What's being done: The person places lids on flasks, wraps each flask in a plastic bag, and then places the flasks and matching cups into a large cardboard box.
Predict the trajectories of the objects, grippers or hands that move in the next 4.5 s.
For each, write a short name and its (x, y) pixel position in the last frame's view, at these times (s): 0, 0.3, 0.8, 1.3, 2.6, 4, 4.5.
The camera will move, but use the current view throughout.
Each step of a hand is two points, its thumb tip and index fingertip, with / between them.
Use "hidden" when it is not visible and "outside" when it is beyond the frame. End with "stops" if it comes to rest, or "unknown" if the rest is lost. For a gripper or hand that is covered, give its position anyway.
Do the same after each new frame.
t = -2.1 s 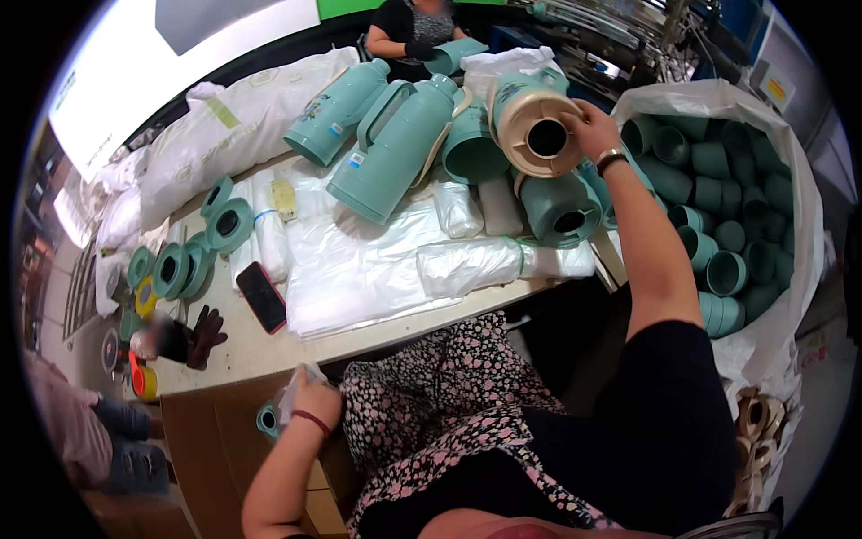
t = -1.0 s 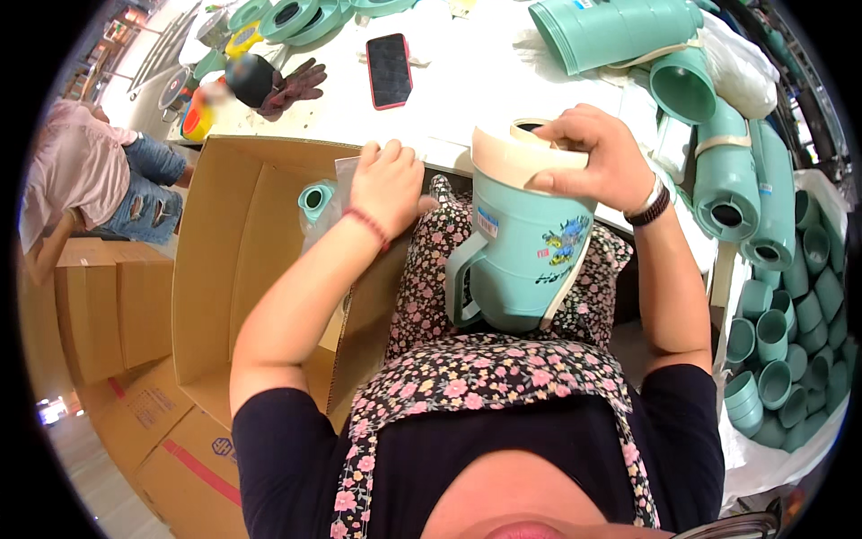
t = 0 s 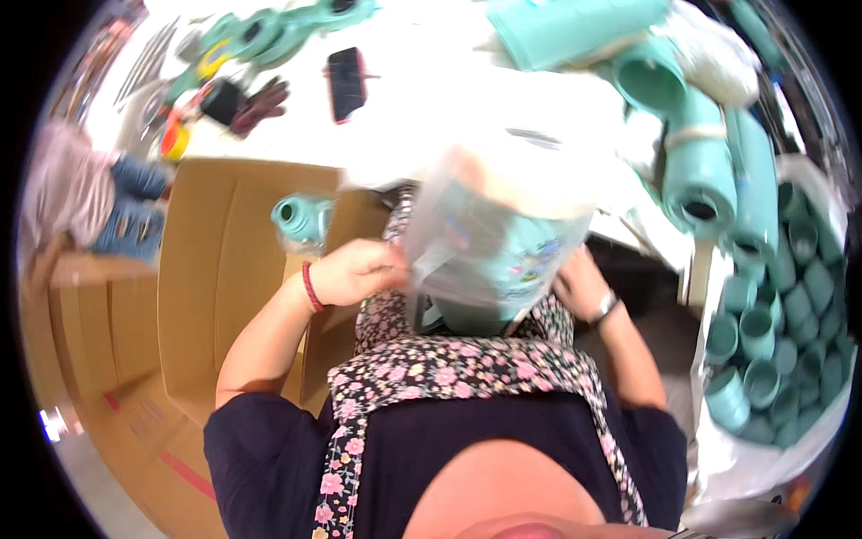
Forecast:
green flask with beige base: (498, 243) (514, 242) (212, 319) (309, 272) hidden hidden hidden
green flask with handle: (572, 27) (572, 27) (572, 27) (572, 27) (529, 218) (558, 269) (426, 237)
beige round flask lid: hidden hidden hidden hidden hidden (599, 168) (347, 149)
clear plastic bag: (492, 222) (526, 217) (230, 299) (307, 274) hidden hidden hidden
left hand: (394, 292)/(398, 293) (397, 363)/(404, 344) (223, 337)/(192, 312) (307, 284)/(284, 265) (527, 51)/(512, 72) (552, 226)/(540, 121) (258, 143)/(284, 148)
right hand: (561, 277)/(557, 260) (444, 314)/(459, 274) (235, 416)/(220, 403) (470, 102)/(466, 72) (650, 505)/(670, 501) (582, 242)/(644, 164) (531, 226)/(516, 192)

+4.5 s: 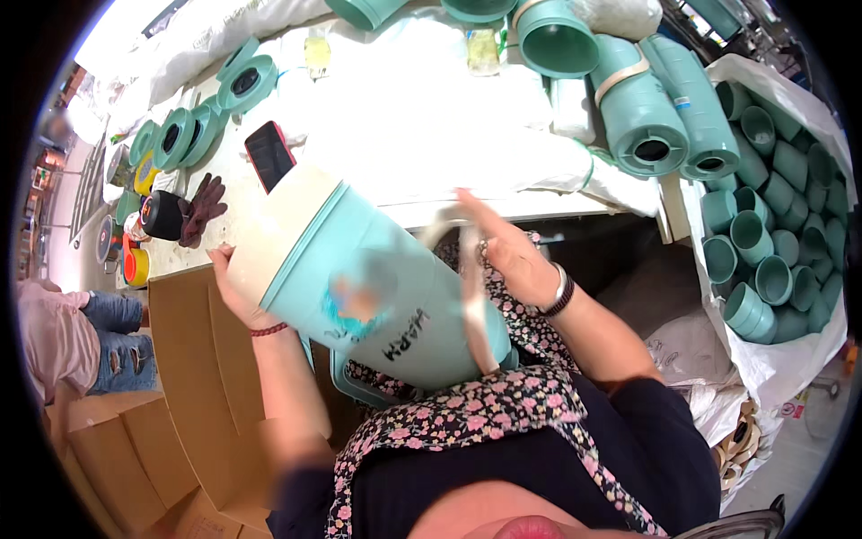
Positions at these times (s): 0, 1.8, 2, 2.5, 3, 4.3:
green flask with handle: (384, 296) (431, 268) stops
beige round flask lid: (280, 236) (396, 178) (396, 178) (396, 178) (396, 178) hidden
clear plastic bag: hidden (383, 104) (389, 128) (378, 111) (422, 256) (309, 350)
left hand: (203, 254)/(227, 251) (259, 137)/(269, 126) (298, 180)/(302, 181) (294, 193)/(289, 193) (393, 398)/(392, 370) (329, 276)/(328, 250)
right hand: (486, 244)/(460, 214) (519, 71)/(512, 60) (505, 177)/(507, 175) (528, 65)/(514, 57) (516, 303)/(503, 285) (669, 159)/(673, 118)

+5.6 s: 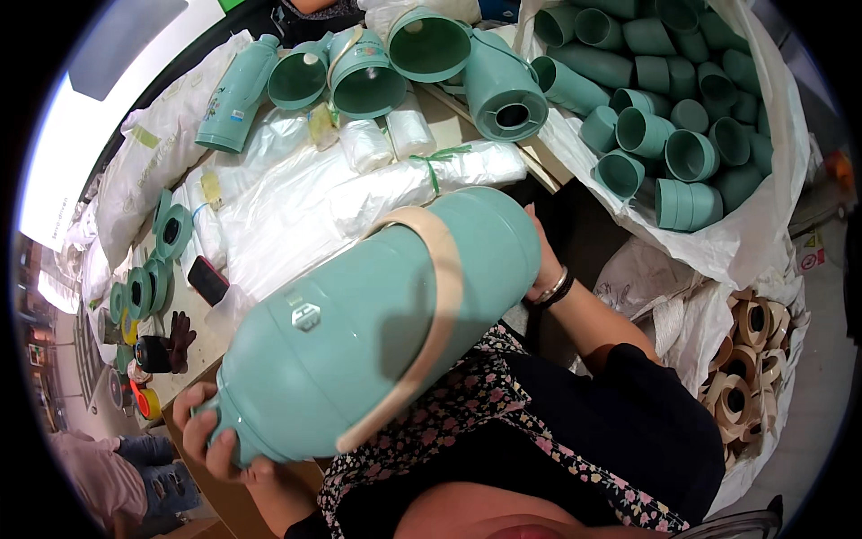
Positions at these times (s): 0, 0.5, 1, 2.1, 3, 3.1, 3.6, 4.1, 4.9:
green flask with handle: (370, 330) (311, 292) (225, 353) (216, 411) (348, 304) (321, 281) (314, 288) (345, 268) (332, 304)
green round flask lid: (501, 236) (425, 187) (293, 229) (186, 299) hidden hidden hidden hidden hidden
clear plastic bag: (229, 317) hidden hidden (213, 411) hidden hidden hidden hidden hidden
white sack of beige lids: (714, 350) (714, 350) (714, 350) (714, 350) (714, 350) (716, 375) (691, 354) (677, 351) (677, 351)
left hand: (268, 475)/(220, 434) (221, 391)/(218, 369) (195, 474)/(182, 439) (223, 517)/(229, 499) (186, 266)/(208, 251) (161, 206)/(180, 203) (193, 244)/(201, 230) (221, 207)/(222, 189) (226, 232)/(237, 200)
right hand: (515, 212)/(481, 217) (447, 196)/(433, 188) (300, 218)/(302, 217) (181, 316)/(180, 281) (521, 254)/(540, 203) (758, 267)/(759, 259) (606, 261)/(638, 263) (734, 302)/(741, 299) (304, 165)/(313, 137)

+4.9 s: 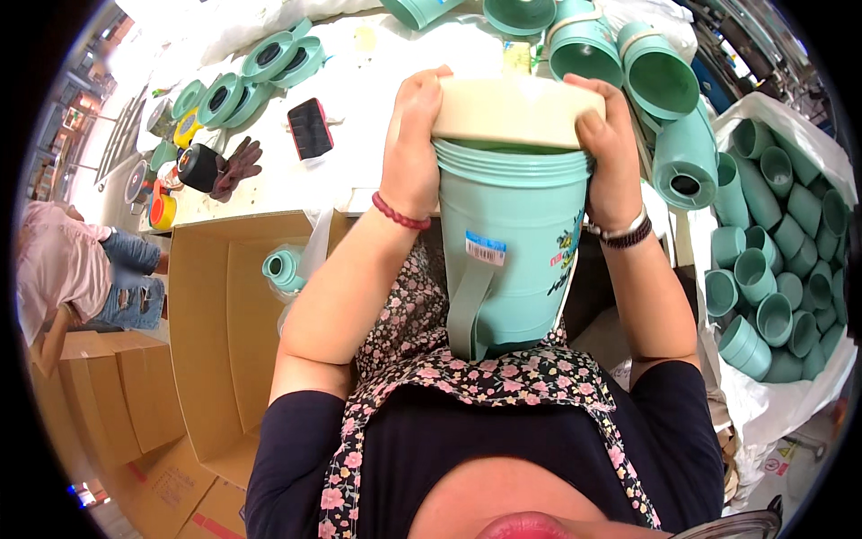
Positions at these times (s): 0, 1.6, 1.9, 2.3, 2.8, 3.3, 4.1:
green flask with handle: (509, 249) (460, 244) (460, 244) (460, 244) (201, 375) hidden hidden
green flask with green base: (684, 159) (684, 159) (684, 159) (684, 159) (684, 159) (684, 159) (614, 312)
beige round flask lid: (515, 112) (458, 145) (458, 145) (458, 145) hidden hidden hidden
clear plastic bag: hidden (400, 105) (379, 102) (465, 224) (216, 371) hidden hidden
left hand: (426, 95)/(449, 73) (294, 78)/(308, 74) (373, 130)/(379, 126) (377, 352)/(379, 325) (221, 413)/(208, 403) (356, 381)/(353, 377) (684, 341)/(737, 261)
right hand: (588, 110)/(572, 81) (479, 66)/(457, 54) (548, 174)/(546, 172) (536, 302)/(526, 297) (582, 234)/(593, 233) (693, 216)/(704, 203) (719, 195)/(678, 134)

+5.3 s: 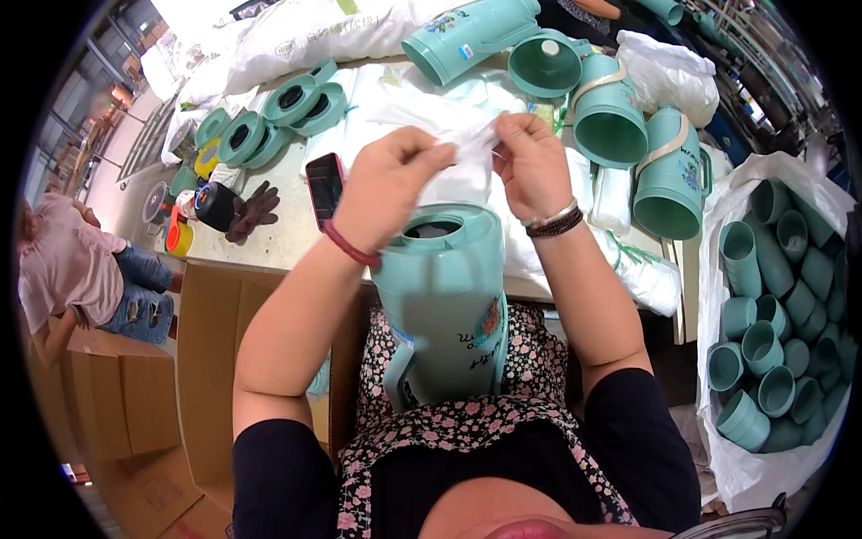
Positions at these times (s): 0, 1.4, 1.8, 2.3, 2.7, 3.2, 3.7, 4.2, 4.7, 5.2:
green flask with green base: (444, 303) (213, 455) (322, 416) (289, 432) stops
green flask with handle: (669, 175) (669, 175) (669, 175) (691, 190) (530, 448) (499, 435) (517, 396) (487, 397) (506, 393) (520, 421)
clear plastic bag: (451, 141) (209, 453) (317, 417) (285, 428) stops
left hand: (432, 158)/(431, 155) (238, 470)/(206, 451) (310, 413)/(292, 401) (277, 384)/(257, 360) (613, 393)/(636, 358) (494, 251)/(495, 278) (472, 214)/(494, 215) (431, 211)/(442, 239) (429, 206)/(462, 186) (503, 256)/(514, 199)
right hand: (506, 121)/(498, 123) (272, 428)/(261, 423) (543, 328)/(544, 327) (691, 214)/(679, 202) (675, 364)/(670, 344) (731, 462)/(747, 449) (703, 482)/(713, 478) (710, 473)/(718, 468) (703, 488)/(703, 487) (808, 371)/(814, 343)

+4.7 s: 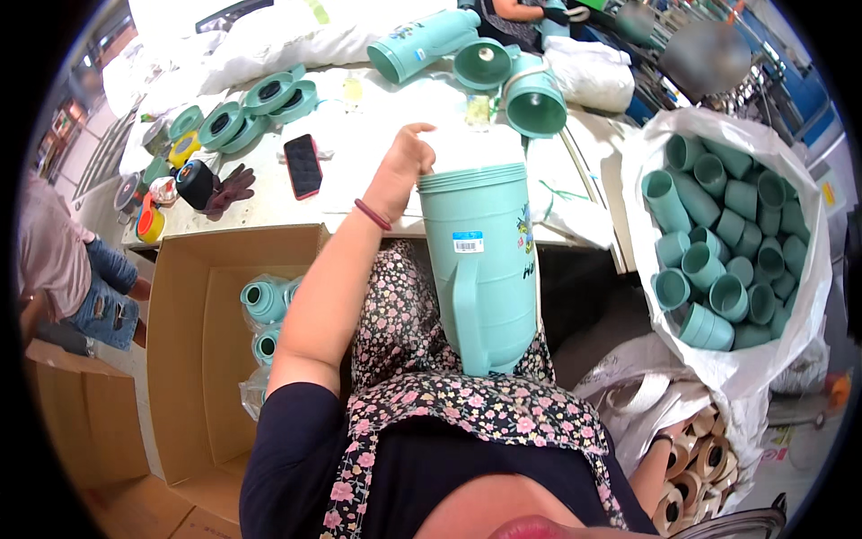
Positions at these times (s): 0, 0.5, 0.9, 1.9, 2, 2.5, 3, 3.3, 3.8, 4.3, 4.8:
green flask with handle: (481, 267) (497, 271) (467, 254) (481, 253) (473, 260) (465, 252) (419, 265) (422, 240) (429, 263) stops
beige round flask lid: hidden (703, 178) (467, 157) (481, 160) (469, 167) (461, 164) (403, 186) (421, 145) (434, 152) stops
clear plastic bag: hidden hidden hidden hidden hidden hidden hidden (455, 139) (433, 119) (398, 138) (428, 236)
left hand: (410, 132)/(428, 130) (465, 157)/(468, 127) (417, 132)/(427, 119) (477, 197)/(440, 140) (469, 213)/(431, 146) (460, 193)/(433, 150) (395, 191)/(400, 197) (399, 155)/(407, 161) (437, 102)/(432, 104) (308, 128)/(321, 130) (374, 396)/(377, 391)
right hand: (688, 419)/(687, 420) (738, 233)/(734, 212) (544, 145)/(523, 135) (527, 189)/(523, 137) (512, 214)/(514, 144) (494, 185)/(494, 153) (413, 187)/(409, 182) (472, 131)/(464, 135) (453, 94)/(455, 94) (480, 132)/(480, 116) (512, 309)/(497, 295)

